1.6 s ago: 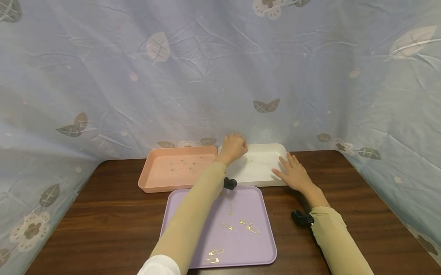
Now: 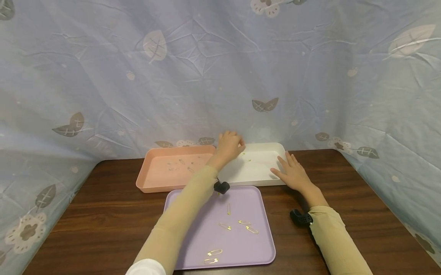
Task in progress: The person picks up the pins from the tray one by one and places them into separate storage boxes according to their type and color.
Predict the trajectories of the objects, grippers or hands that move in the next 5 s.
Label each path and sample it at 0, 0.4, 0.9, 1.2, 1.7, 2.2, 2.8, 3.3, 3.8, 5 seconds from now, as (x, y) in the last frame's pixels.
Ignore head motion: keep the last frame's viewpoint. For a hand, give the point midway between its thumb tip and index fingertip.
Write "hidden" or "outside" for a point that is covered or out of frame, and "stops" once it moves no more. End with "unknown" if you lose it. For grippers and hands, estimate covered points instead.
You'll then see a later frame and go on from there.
gold safety pin: (229, 209) (229, 209) (229, 209) (229, 209) (229, 209) (229, 209) (229, 209) (230, 209) (229, 207) (229, 190)
left hand: (242, 146) (240, 151) (236, 165) (234, 173) (230, 184) (229, 196) (228, 205) (225, 205) (223, 205) (222, 188)

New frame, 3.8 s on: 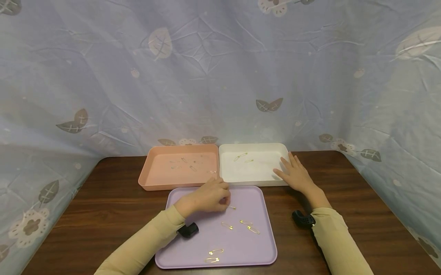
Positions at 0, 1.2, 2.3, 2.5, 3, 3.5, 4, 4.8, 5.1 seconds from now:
gold safety pin: (232, 207) (231, 189) (239, 167) (239, 163) (239, 159) stops
left hand: (225, 205) (225, 188) (234, 165) (235, 162) (234, 157) (233, 158) (231, 161) (229, 179) (227, 186)

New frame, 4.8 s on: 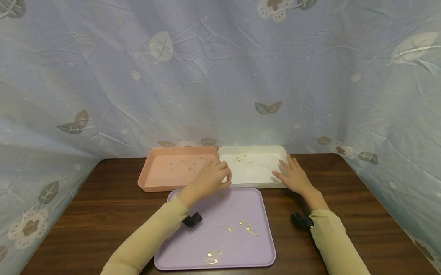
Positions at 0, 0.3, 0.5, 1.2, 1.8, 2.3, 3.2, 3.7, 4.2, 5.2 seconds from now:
gold safety pin: (222, 196) (222, 196) (222, 196) (222, 196) (222, 196) (222, 196) (221, 195) (224, 200) (225, 200) (240, 174)
left hand: (228, 180) (227, 187) (227, 192) (227, 198) (218, 202) (215, 203) (216, 197) (217, 198) (218, 199) (234, 172)

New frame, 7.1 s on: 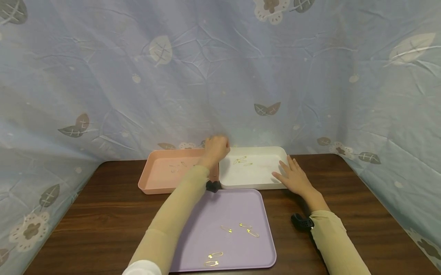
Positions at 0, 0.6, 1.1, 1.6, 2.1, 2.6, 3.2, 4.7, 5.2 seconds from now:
gold safety pin: (227, 229) (227, 229) (227, 229) (227, 229) (227, 229) (227, 229) (227, 229) (227, 227) (228, 218)
left hand: (227, 148) (226, 149) (225, 150) (223, 156) (218, 170) (220, 188) (225, 216) (218, 224) (219, 215)

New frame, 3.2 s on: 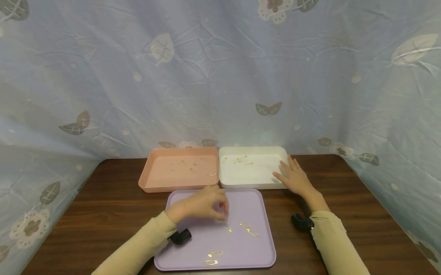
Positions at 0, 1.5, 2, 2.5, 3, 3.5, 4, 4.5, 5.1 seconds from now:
gold safety pin: (227, 228) (227, 227) (228, 217) (230, 199) (231, 183) (234, 170) (233, 160) hidden hidden
left hand: (225, 216) (218, 224) (220, 214) (222, 199) (225, 182) (228, 170) (229, 159) (230, 154) (227, 155)

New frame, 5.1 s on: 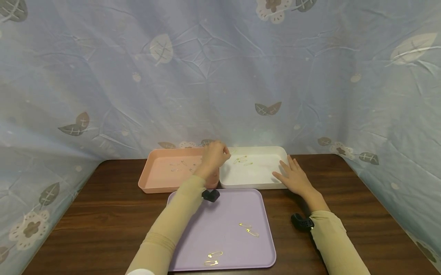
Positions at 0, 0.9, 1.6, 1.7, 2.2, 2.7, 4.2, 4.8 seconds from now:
left hand: (227, 155) (227, 155) (226, 160) (227, 161) (230, 173) (234, 189) (247, 223) (236, 217)

